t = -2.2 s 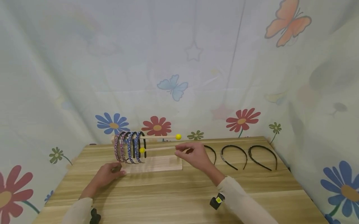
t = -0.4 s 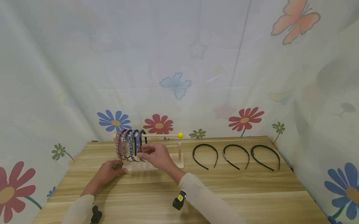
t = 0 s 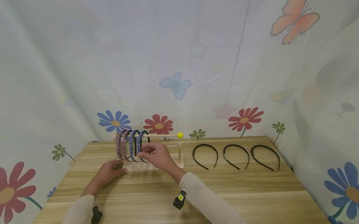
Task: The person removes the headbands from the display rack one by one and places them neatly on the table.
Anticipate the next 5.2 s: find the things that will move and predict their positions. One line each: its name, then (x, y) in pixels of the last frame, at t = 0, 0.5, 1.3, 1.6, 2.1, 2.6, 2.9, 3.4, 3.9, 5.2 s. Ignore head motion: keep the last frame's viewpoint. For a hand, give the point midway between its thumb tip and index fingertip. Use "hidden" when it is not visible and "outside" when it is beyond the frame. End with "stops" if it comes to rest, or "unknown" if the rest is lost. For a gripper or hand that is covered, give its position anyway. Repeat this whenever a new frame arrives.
blue beaded headband: (144, 143) (142, 141) (147, 133) (149, 132) (156, 131) (166, 130) (173, 128) (191, 128) (212, 130) (265, 159)
right hand: (137, 151) (139, 148) (144, 141) (146, 140) (154, 139) (164, 137) (170, 135) (185, 134) (203, 136) (248, 155)

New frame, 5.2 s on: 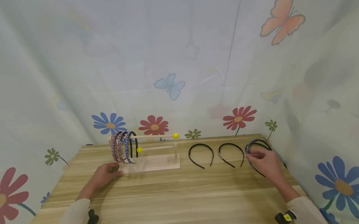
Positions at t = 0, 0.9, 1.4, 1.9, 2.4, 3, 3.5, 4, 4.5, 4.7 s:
blue beaded headband: (259, 156) (279, 181) (279, 184) stops
right hand: (242, 153) (261, 174) (261, 177) (259, 176) (257, 174) (241, 154) (213, 142) (183, 138) (154, 142) (146, 146)

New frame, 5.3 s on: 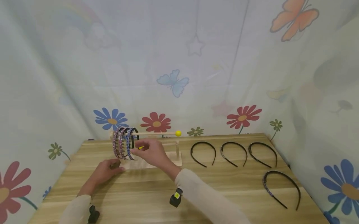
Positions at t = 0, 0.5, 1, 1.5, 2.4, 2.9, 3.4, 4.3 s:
blue beaded headband: (132, 143) (132, 143) (132, 144) (134, 142) (142, 134) (144, 131) (150, 128) (168, 122)
right hand: (130, 147) (126, 148) (126, 148) (129, 147) (138, 140) (141, 139) (148, 136) (166, 129)

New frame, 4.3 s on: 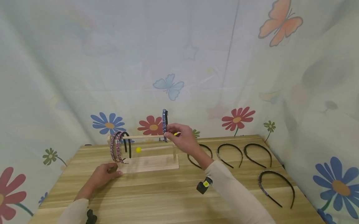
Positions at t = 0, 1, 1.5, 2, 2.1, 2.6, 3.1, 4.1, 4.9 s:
blue beaded headband: (165, 125) (185, 126) (199, 132) (213, 141) (216, 143) (225, 154) (230, 162) (238, 179) (240, 185)
right hand: (162, 131) (180, 131) (191, 136) (202, 143) (204, 144) (211, 152) (216, 159) (222, 173) (222, 177)

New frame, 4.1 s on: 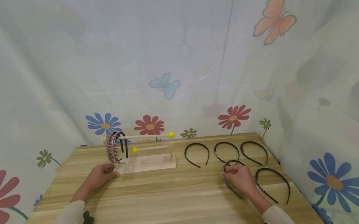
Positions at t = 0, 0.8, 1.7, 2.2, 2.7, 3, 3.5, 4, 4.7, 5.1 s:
right hand: (219, 171) (219, 175) (217, 169) (202, 156) (175, 148) (159, 145) (136, 145) (121, 149) (113, 151) (113, 151)

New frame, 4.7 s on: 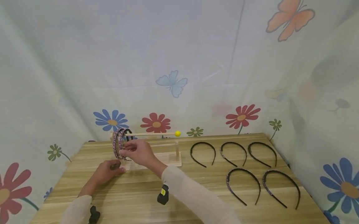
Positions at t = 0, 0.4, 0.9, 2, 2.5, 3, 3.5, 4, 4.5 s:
purple beaded headband: (125, 144) (126, 143) (129, 139) (141, 133) (145, 130) (153, 125) (161, 122) (171, 120) (179, 122)
right hand: (120, 148) (120, 148) (123, 144) (136, 139) (141, 135) (148, 131) (157, 127) (167, 125) (174, 127)

